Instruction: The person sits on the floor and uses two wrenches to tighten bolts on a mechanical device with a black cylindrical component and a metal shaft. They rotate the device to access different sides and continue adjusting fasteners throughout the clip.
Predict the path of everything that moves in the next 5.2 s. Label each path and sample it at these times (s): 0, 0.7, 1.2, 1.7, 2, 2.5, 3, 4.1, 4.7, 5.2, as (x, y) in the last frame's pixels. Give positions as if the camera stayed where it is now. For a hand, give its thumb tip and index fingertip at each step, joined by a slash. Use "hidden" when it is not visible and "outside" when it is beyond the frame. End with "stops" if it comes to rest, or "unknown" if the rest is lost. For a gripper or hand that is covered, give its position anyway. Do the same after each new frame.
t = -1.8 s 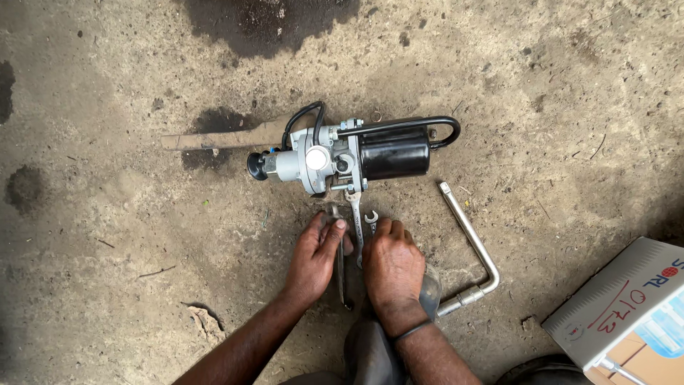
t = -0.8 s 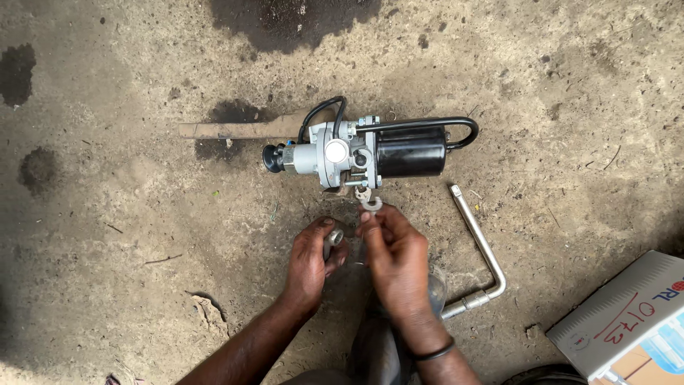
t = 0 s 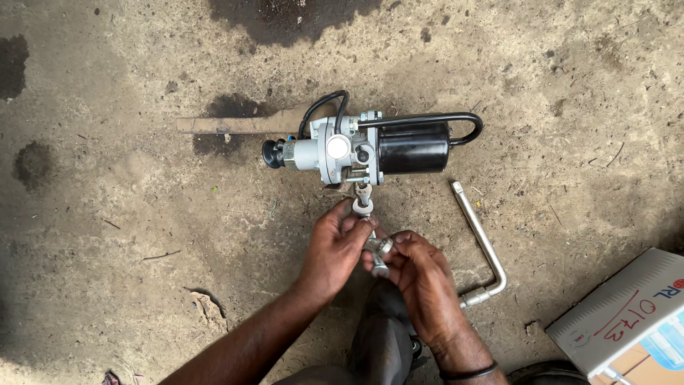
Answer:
long offset ring wrench: (383, 250) (399, 255) (434, 247) (418, 247) (408, 250) (414, 262) (417, 264) (411, 263) (420, 264) (434, 270)
small open-end wrench: (369, 233) (366, 223) (369, 223) (373, 220) (371, 216) (372, 216) (375, 214) (374, 217) (379, 220) (383, 220)
left hand: (370, 223)/(376, 216) (369, 216)/(367, 224) (358, 205)/(387, 212) (363, 207)/(390, 215) (362, 201)/(386, 202) (366, 200)/(388, 210) (367, 200)/(388, 217) (371, 201)/(386, 227) (375, 204)/(390, 232) (375, 203)/(391, 233)
right hand: (402, 242)/(392, 247) (395, 262)/(383, 261) (426, 240)/(414, 257) (415, 245)/(393, 260) (405, 246)/(384, 257) (407, 273)/(405, 264) (397, 272)/(400, 253) (401, 269)/(417, 246) (411, 276)/(429, 249) (424, 270)/(438, 246)

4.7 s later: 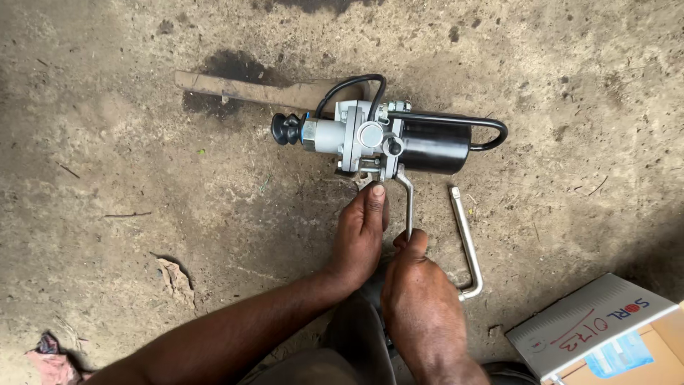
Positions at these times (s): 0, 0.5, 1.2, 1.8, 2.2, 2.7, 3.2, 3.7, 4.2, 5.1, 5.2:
long offset ring wrench: (409, 255) (422, 262) (431, 270) (444, 273) (434, 275) (418, 270) (427, 265) (419, 274) (419, 271) (410, 266) (409, 263)
left hand: (377, 190)/(385, 220) (376, 190)/(385, 221) (381, 198)/(396, 220) (385, 199)/(396, 221) (380, 197)/(395, 216) (377, 197)/(400, 214) (381, 201)/(392, 226) (378, 200)/(390, 226) (375, 201)/(390, 227) (372, 198)/(396, 223) (369, 199)/(401, 217)
right hand: (401, 266)/(419, 241) (414, 260)/(427, 240) (395, 233)/(390, 213) (407, 224)/(420, 232) (403, 225)/(418, 234) (404, 227)/(418, 214) (404, 221)/(424, 210) (398, 220)/(416, 220) (398, 220)/(413, 215) (390, 215)/(413, 214) (390, 214)/(411, 215)

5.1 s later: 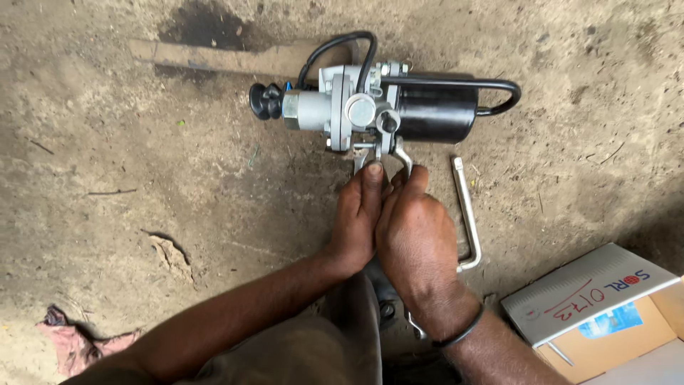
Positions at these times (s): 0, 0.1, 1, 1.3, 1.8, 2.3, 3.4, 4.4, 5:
long offset ring wrench: (410, 237) (409, 234) (395, 233) (404, 232) (407, 225) (399, 217) stops
small open-end wrench: (375, 176) (374, 173) (367, 171) (370, 171) (375, 165) (370, 160) (361, 175) (364, 176) (367, 173)
left hand: (370, 165)/(397, 192) (368, 167)/(402, 185) (362, 164)/(391, 190) (368, 160)/(389, 193) (369, 157)/(386, 188) (368, 167)/(392, 191) (359, 167)/(382, 168) (358, 165)/(380, 160) (361, 162)/(384, 161)
right hand: (390, 183)/(414, 182) (390, 183)/(413, 183) (381, 175)/(400, 178) (381, 175)/(410, 179) (381, 173)/(407, 181) (387, 173)/(406, 172) (387, 175)/(393, 170) (385, 178)/(398, 168) (384, 178)/(400, 167)

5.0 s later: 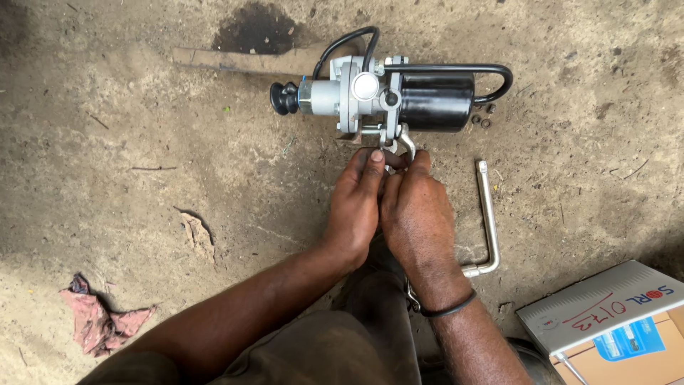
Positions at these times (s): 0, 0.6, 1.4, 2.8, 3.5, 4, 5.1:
clutch booster with black cylinder and metal bracket: (389, 97) (389, 97) (390, 100) (383, 102) (376, 103) (367, 99) (385, 104)
long offset ring wrench: (411, 214) (414, 213) (401, 210) (381, 199) (375, 199) (372, 197) (385, 200)
small open-end wrench: (379, 166) (382, 164) (382, 179) (377, 169) (373, 165) (370, 163) (381, 171)
left hand: (374, 154)/(397, 157) (376, 150)/(394, 165) (377, 142)/(387, 172) (406, 141)/(397, 177) (402, 142)/(396, 172) (399, 140)/(397, 167) (405, 145)/(393, 183)
right hand: (397, 173)/(415, 166) (404, 187)/(421, 170) (391, 193)/(413, 179) (375, 249)/(394, 218) (366, 242)/(380, 227) (364, 234)/(376, 225) (367, 233)/(384, 225)

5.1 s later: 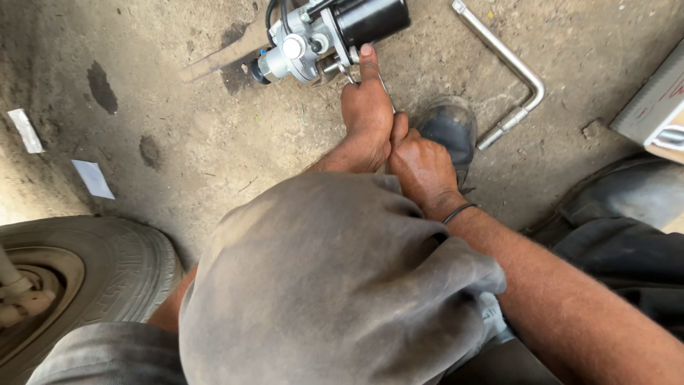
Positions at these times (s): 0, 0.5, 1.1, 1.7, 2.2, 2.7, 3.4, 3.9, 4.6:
clutch booster with black cylinder and metal bracket: (331, 34) (313, 44) outside outside outside outside outside outside (268, 4)
long offset ring wrench: (393, 111) (382, 120) (400, 78) outside stops
small open-end wrench: (356, 88) (356, 89) (357, 91) (339, 126) (317, 95) stops
left hand: (363, 52)/(385, 92) (352, 61)/(367, 94) (358, 89)/(360, 108) (346, 113)/(333, 121) outside outside outside/(273, 7) outside/(261, 6) (137, 1)/(134, 9)
right hand: (394, 148)/(404, 132) (400, 135)/(402, 129) (395, 93)/(406, 91) outside (416, 69)/(422, 66) (337, 30)/outside (333, 61)/(356, 2) (334, 72)/(362, 9) (366, 58)/(323, 19)

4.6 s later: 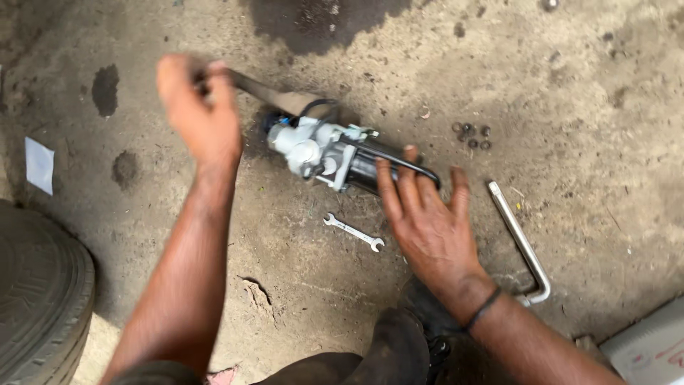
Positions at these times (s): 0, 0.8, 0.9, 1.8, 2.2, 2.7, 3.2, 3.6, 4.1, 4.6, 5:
clutch booster with black cylinder and metal bracket: (342, 155) (340, 161) (344, 154) (314, 179) (306, 184) (327, 187) (343, 202) (374, 208) (383, 190) (379, 191) (370, 230)
left hand: (217, 73)/(210, 73) (257, 98)/(257, 92) (262, 107)/(262, 103) (252, 135)/(254, 136) (263, 120)/(285, 126) (299, 123)/(305, 120) (321, 112)/(317, 117) (340, 121)/(338, 127) (354, 121)/(343, 129) (347, 141)/(342, 123) (327, 184)/(322, 176)
right hand: (409, 210)/(385, 168) (395, 90)/(405, 87) (401, 105)/(398, 79) (333, 211)/(349, 200) (341, 210)/(351, 203) (396, 199)/(407, 194) (383, 226)/(409, 230) (403, 246)/(433, 251) (440, 222)/(454, 224) (454, 71)/(470, 84) (460, 72)/(456, 77)

